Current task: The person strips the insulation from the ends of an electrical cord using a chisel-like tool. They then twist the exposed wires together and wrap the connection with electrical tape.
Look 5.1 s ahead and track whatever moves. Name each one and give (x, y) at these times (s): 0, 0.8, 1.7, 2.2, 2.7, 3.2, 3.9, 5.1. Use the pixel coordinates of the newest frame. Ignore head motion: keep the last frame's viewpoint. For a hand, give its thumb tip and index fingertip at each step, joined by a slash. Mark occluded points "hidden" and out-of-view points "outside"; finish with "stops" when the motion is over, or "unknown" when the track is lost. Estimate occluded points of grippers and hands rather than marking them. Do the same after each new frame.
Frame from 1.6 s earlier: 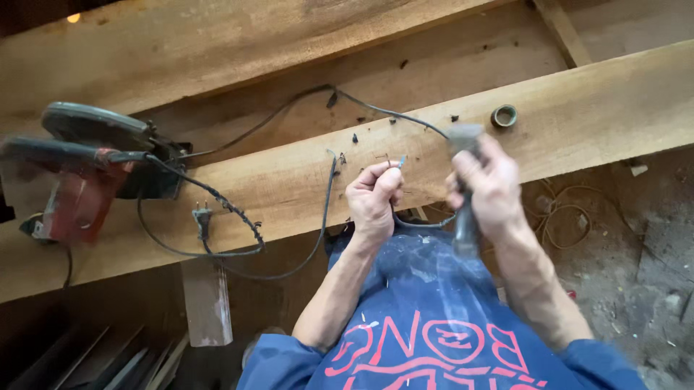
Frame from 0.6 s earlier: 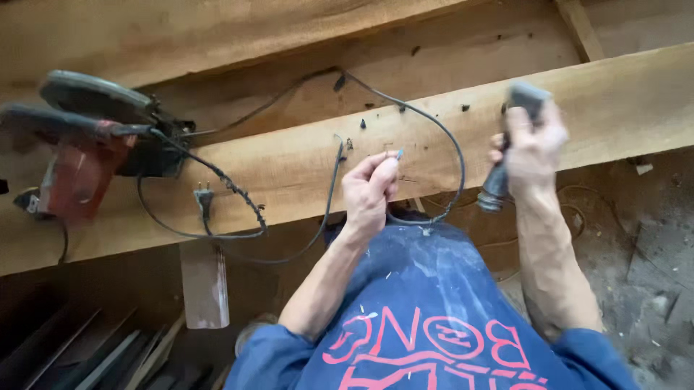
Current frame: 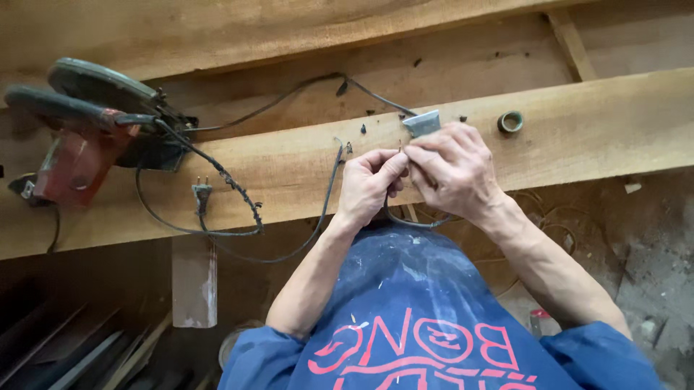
wide metal chisel: (424, 132) (424, 132) (424, 132) (424, 132) (390, 149) (370, 135) (370, 197) (362, 205)
long black cord with stripped end: (403, 110) (394, 112) (370, 107) (362, 105) (359, 101) (359, 101) (378, 104) (373, 110)
left hand: (401, 157)/(406, 159) (329, 121)/(341, 135) (380, 133)/(382, 152) (318, 131)/(337, 139) (331, 146)/(333, 139) (346, 156)/(342, 150) (341, 151)/(336, 143) (345, 167)/(320, 166)
right hand: (415, 162)/(413, 149) (442, 178)/(455, 177) (392, 160)/(398, 167) (394, 155)/(405, 147) (387, 151)/(393, 128) (350, 142)/(365, 118) (378, 182)/(371, 166) (358, 198)/(370, 160)

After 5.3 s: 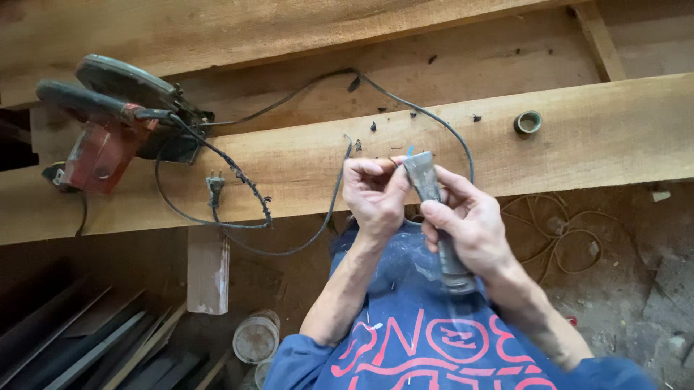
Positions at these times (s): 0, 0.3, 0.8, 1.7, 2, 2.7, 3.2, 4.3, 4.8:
wide metal chisel: (437, 214) (437, 215) (435, 216) (430, 136) (427, 129) stops
long black cord with stripped end: (436, 118) (430, 118) (428, 116) (400, 101) (404, 106) (407, 110) (429, 142) (417, 90) (473, 103)
left hand: (402, 170)/(377, 167) (398, 165)/(376, 152) (399, 174)/(365, 159) (384, 151)/(374, 136) (384, 143)/(392, 147) (393, 126)/(396, 147) (321, 121)/(329, 138) (381, 147)/(388, 151) (420, 159)/(414, 149)
right hand: (429, 207)/(426, 171) (425, 203)/(419, 170) (416, 208)/(424, 172) (416, 140)/(423, 99) (397, 155)/(392, 144) (397, 157)/(403, 166) (454, 119)/(452, 137) (419, 144)/(408, 121) (430, 150)/(434, 143)

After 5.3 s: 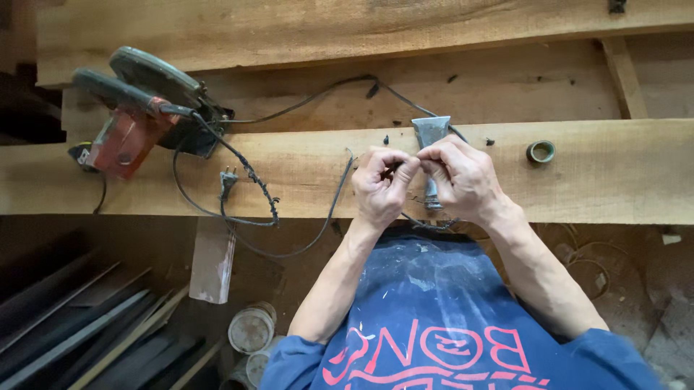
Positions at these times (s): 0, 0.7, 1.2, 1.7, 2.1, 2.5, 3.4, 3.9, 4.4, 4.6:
wide metal chisel: (433, 149) (434, 159) (418, 212) (419, 209) (439, 189) (418, 204) (418, 194) (393, 204) (408, 191) (388, 206)
long black cord with stripped end: (427, 112) (442, 122) (466, 113) (454, 115) (446, 114) (446, 115) (404, 119) (394, 115) (389, 120) (398, 119)
left hand: (414, 163)/(406, 162) (373, 149)/(382, 143) (390, 160)/(390, 147) (390, 159)/(384, 140) (403, 172)/(395, 164) (384, 157)/(369, 138) (357, 163)/(337, 146) (349, 162)/(328, 150) (340, 166)/(317, 147) (341, 164)/(317, 149)
right hand: (425, 161)/(424, 155) (426, 172)/(434, 157) (417, 219)/(406, 189) (416, 218)/(407, 185) (441, 188)/(433, 176) (415, 216)/(405, 183) (413, 201)/(403, 184) (382, 214)/(372, 185) (398, 200)/(386, 174) (379, 219)/(366, 188)

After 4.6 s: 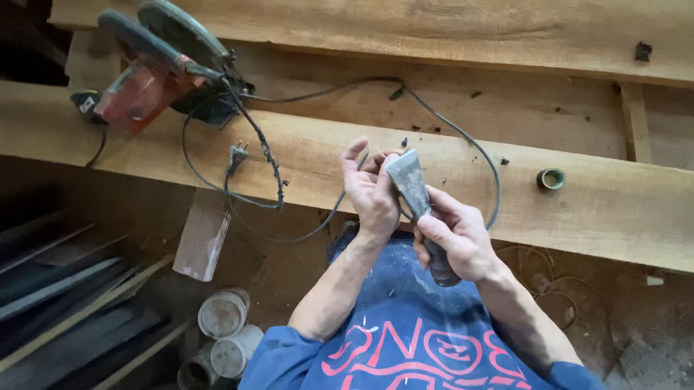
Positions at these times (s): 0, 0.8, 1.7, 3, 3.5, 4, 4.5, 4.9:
wide metal chisel: (422, 211) (476, 183) (598, 173) (473, 199) (461, 205) (474, 159) (485, 156) (485, 156)
long black cord with stripped end: (455, 127) (478, 143) (500, 144) (473, 138) (479, 137) (478, 146) (483, 143) (482, 142)
left hand: (390, 161)/(366, 142) (404, 151)/(387, 138) (419, 173)/(403, 148) (409, 163)/(390, 139) (408, 167)/(393, 145) (408, 165)/(393, 148) (411, 162)/(398, 147) (407, 165)/(391, 153)
right hand: (423, 221)/(410, 189) (449, 201)/(440, 174) (545, 172)/(533, 181) (450, 219)/(442, 192) (433, 217)/(427, 193) (454, 157)/(473, 134) (426, 165)/(430, 155) (424, 165)/(434, 164)

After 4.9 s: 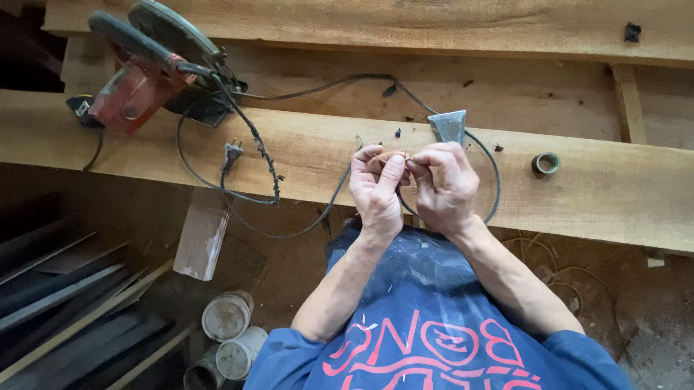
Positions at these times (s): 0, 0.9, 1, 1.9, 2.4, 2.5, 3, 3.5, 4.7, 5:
long black cord with stripped end: (470, 134) (473, 140) (472, 143) (438, 104) (452, 132) (462, 133) (499, 140) (524, 163) (523, 137) (524, 124)
left hand: (396, 161)/(380, 150) (405, 165)/(409, 170) (405, 168)/(407, 167) (410, 151)/(416, 165) (388, 172)/(398, 178) (379, 179)/(385, 180) (393, 159)/(403, 171) (431, 190)/(443, 197) (432, 171)/(439, 176) (439, 183)/(441, 187)
right hand: (411, 160)/(422, 159) (420, 184)/(428, 186) (435, 183)/(440, 189) (430, 160)/(429, 157) (430, 162)/(428, 164) (447, 141)/(444, 147) (415, 174)/(418, 159) (439, 199)/(442, 197) (450, 180)/(452, 172) (449, 187)/(453, 183)

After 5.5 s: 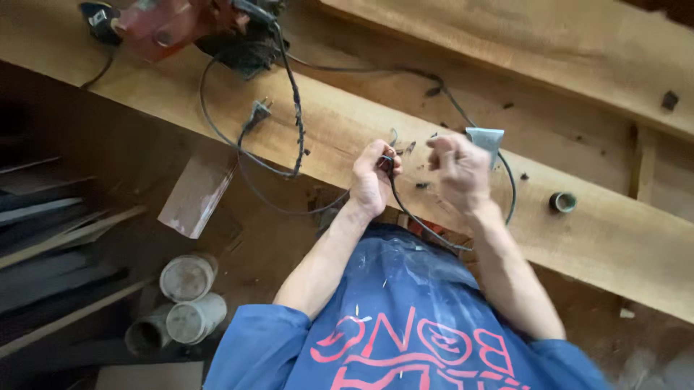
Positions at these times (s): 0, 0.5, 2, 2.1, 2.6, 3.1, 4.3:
long black cord with stripped end: (468, 120) (473, 115) (445, 117) (446, 117) (452, 118) stops
short black cord with plug: (295, 212) (295, 212) (278, 205) stops
left hand: (380, 143)/(385, 146) (403, 156)/(401, 143) (377, 159)/(382, 158) (377, 158)/(382, 157) (379, 160)/(385, 159) (382, 162)/(388, 157) (381, 167)/(392, 165)
right hand: (443, 139)/(433, 146) (418, 148)/(419, 142) (388, 165)/(390, 158) (391, 168)/(392, 156) (390, 162)/(394, 157) (399, 170)/(390, 162) (402, 170)/(404, 164)

